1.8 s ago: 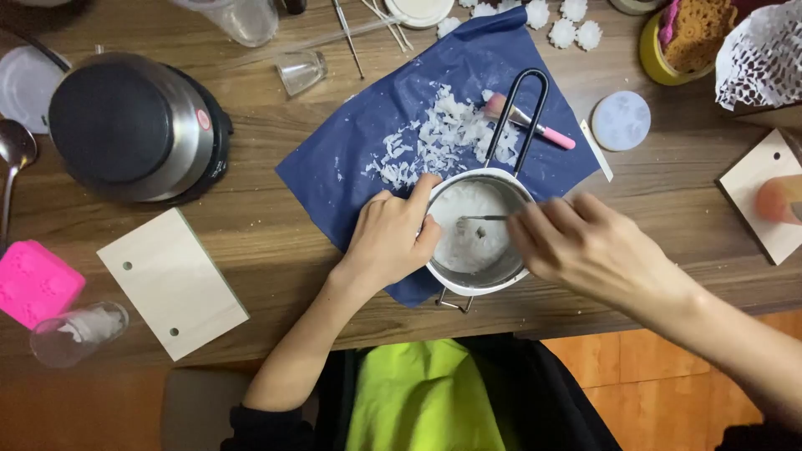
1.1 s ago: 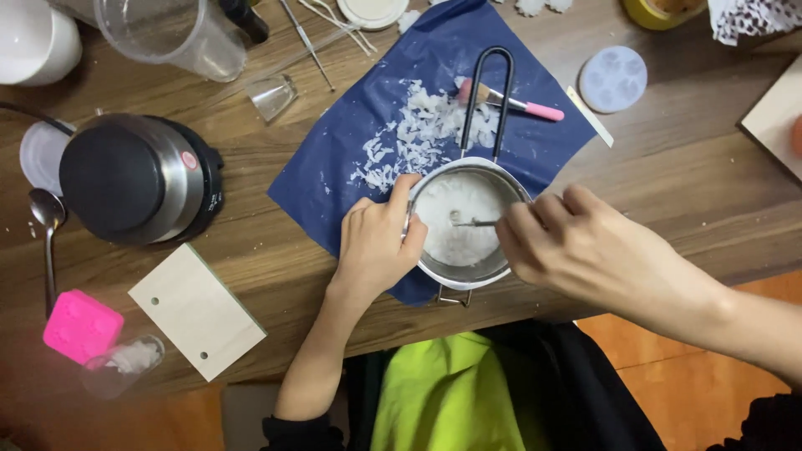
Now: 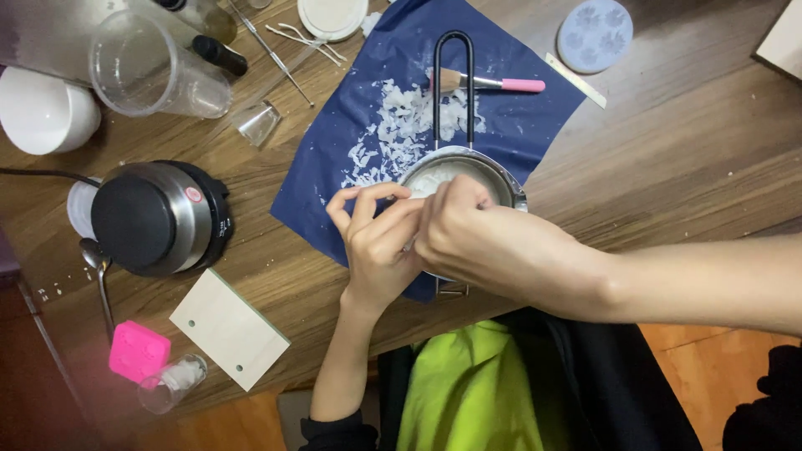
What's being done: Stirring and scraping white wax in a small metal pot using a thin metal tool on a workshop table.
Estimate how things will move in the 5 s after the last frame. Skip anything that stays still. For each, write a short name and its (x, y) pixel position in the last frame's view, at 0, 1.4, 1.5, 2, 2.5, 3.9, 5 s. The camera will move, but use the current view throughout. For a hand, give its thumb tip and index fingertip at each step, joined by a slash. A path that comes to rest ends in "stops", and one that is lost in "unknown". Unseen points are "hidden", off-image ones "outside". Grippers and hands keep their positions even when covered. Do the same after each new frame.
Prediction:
thin metal scraping tool: hidden hidden hidden (445, 171) (469, 206) hidden hidden
left hand: (425, 213)/(425, 225) (434, 191)/(441, 192) (434, 192)/(442, 191) (421, 192)/(436, 180) (416, 193)/(433, 181) (433, 203)/(444, 214) (437, 198)/(449, 198)
right hand: (453, 217)/(472, 258) (434, 148)/(453, 153) (438, 153)/(454, 153) (474, 157)/(493, 175) (497, 198)/(490, 202) (464, 218)/(490, 225) (482, 170)/(500, 175)

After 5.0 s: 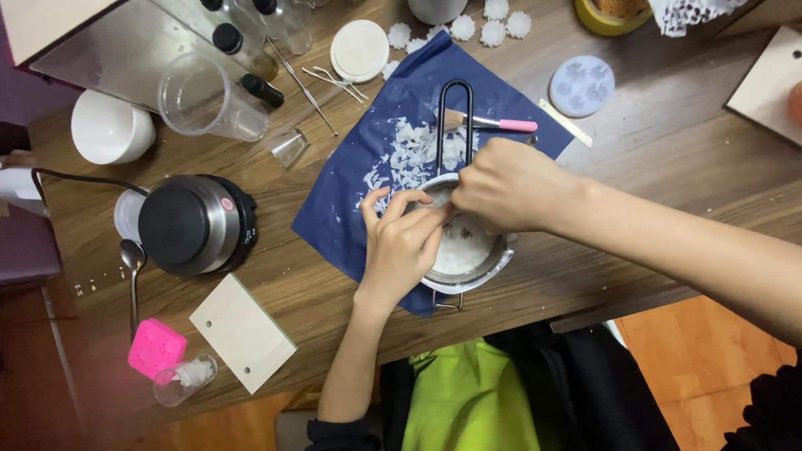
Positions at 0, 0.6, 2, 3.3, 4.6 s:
thin metal scraping tool: hidden (465, 214) (491, 214) (479, 195) (527, 186)
left hand: (437, 219)/(448, 219) (435, 221)/(450, 211) (424, 220)/(425, 208) (441, 219)/(442, 222) (375, 193)/(380, 189)
right hand: (478, 196)/(494, 201) (500, 213)/(508, 205) (495, 223)/(500, 231) (466, 222)/(466, 213) (547, 184)/(503, 195)

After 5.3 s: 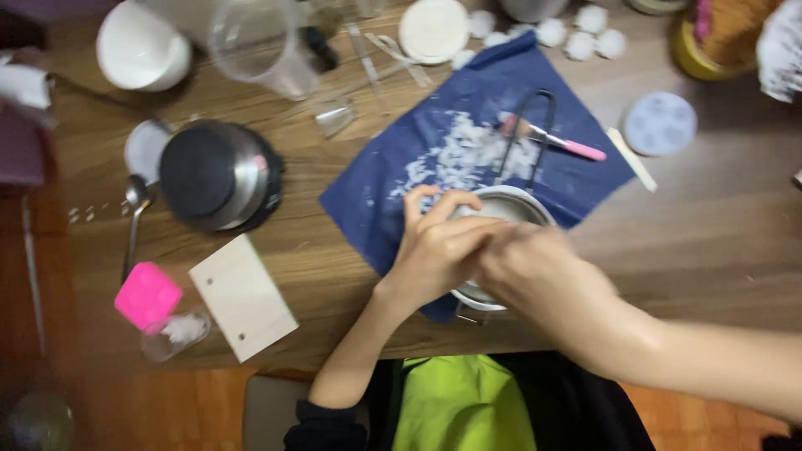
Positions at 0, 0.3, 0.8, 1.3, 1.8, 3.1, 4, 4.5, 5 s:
thin metal scraping tool: hidden hidden hidden (538, 185) (505, 204) (561, 253) hidden hidden hidden
left hand: (495, 234)/(510, 225) (485, 241)/(481, 229) (478, 224)/(499, 187) (496, 217)/(502, 218) (491, 212)/(497, 210) (448, 196)/(454, 199) (496, 230)/(484, 236) (494, 234)/(471, 235) (487, 231)/(468, 239)
right hand: (527, 241)/(518, 277) (484, 234)/(483, 237) (485, 209)/(485, 211) (524, 209)/(536, 215) (536, 233)/(541, 233) (593, 263)/(590, 247) (547, 198)/(516, 242) (487, 206)/(489, 253) (472, 223)/(484, 263)

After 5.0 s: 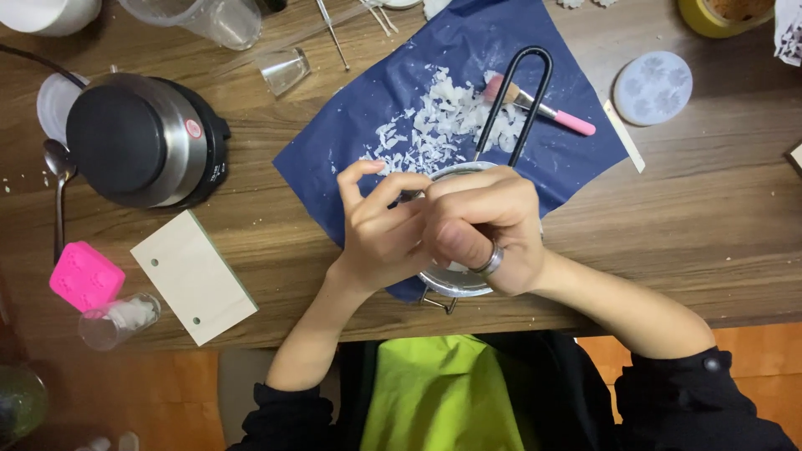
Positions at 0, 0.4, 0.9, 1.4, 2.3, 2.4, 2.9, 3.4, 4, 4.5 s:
thin metal scraping tool: hidden hidden hidden hidden hidden hidden hidden (445, 194) (438, 201) (501, 181)
left hand: (457, 220)/(436, 227) (438, 209)/(439, 221) (443, 196)/(438, 214) (447, 192)/(440, 215) (439, 195)/(438, 221) (441, 194)/(441, 218) (440, 193)/(442, 215) (451, 190)/(447, 201) (460, 207)/(452, 179) (429, 210)/(458, 197)
right hand: (432, 227)/(449, 267) (427, 216)/(450, 255) (440, 189)/(450, 232) (463, 186)/(469, 227) (465, 162)/(468, 211) (462, 160)/(468, 209) (463, 142)/(466, 195) (440, 135)/(442, 179) (437, 160)/(455, 198) (559, 112)/(541, 156)

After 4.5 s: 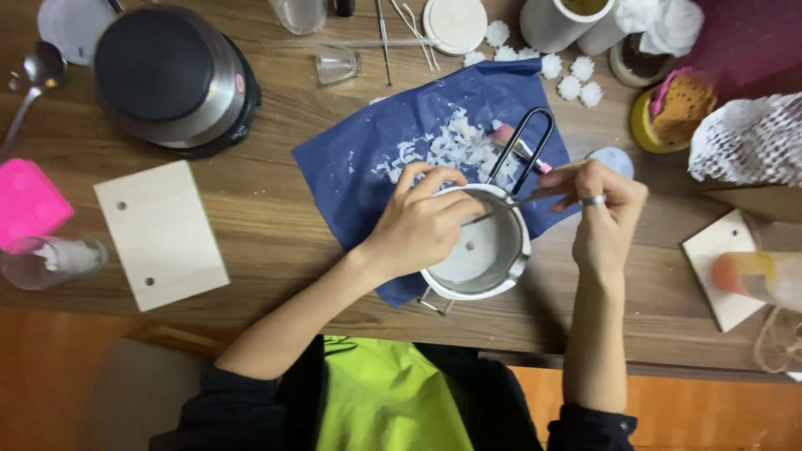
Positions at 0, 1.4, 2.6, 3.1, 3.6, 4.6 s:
thin metal scraping tool: (516, 204) (523, 204) (537, 224) (519, 239) (508, 227) (493, 191)
left hand: (448, 216)/(477, 210) (461, 224)/(463, 220) (429, 187)/(427, 168) (495, 220)/(495, 227) (487, 215)/(470, 229) (463, 197)/(455, 216)
right hand: (577, 161)/(550, 193) (604, 161)/(560, 188) (590, 229)/(548, 221) (534, 246)/(512, 241) (506, 228)/(502, 238) (483, 183)/(490, 211)

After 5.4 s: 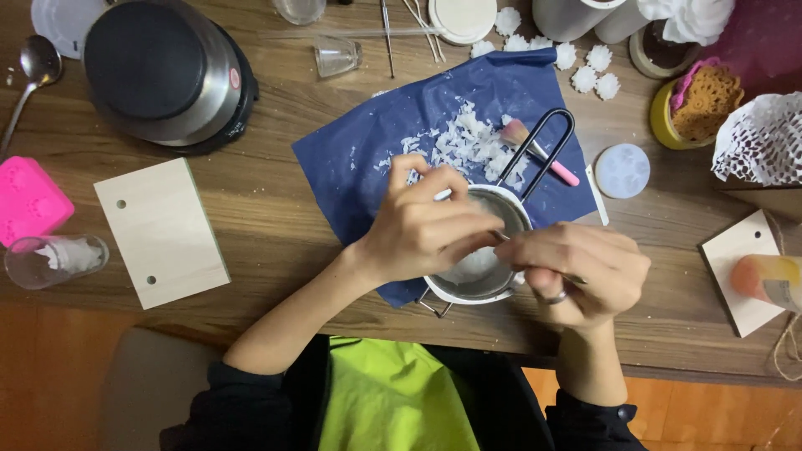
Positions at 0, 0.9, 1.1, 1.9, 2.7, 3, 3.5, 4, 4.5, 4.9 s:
thin metal scraping tool: (520, 249) (510, 236) (509, 234) hidden hidden (502, 211) (515, 206) (536, 196) (551, 205) (527, 205)
left hand: (504, 230)/(499, 224) (508, 231)/(501, 227) (508, 230)/(501, 227) (504, 218)/(499, 220) (496, 208)/(485, 220) (491, 203)/(482, 216) (495, 203)/(491, 211) (508, 209)/(498, 209) (481, 206)/(488, 207) (457, 255)/(461, 240)
right hand: (530, 280)/(502, 261) (547, 247)/(517, 260) (550, 246)/(518, 260) (544, 204)/(518, 244) (538, 185)/(511, 235) (539, 168)/(517, 221) (562, 151)/(532, 200) (578, 140)/(542, 185) (650, 138)/(597, 177) (583, 136)/(545, 183)

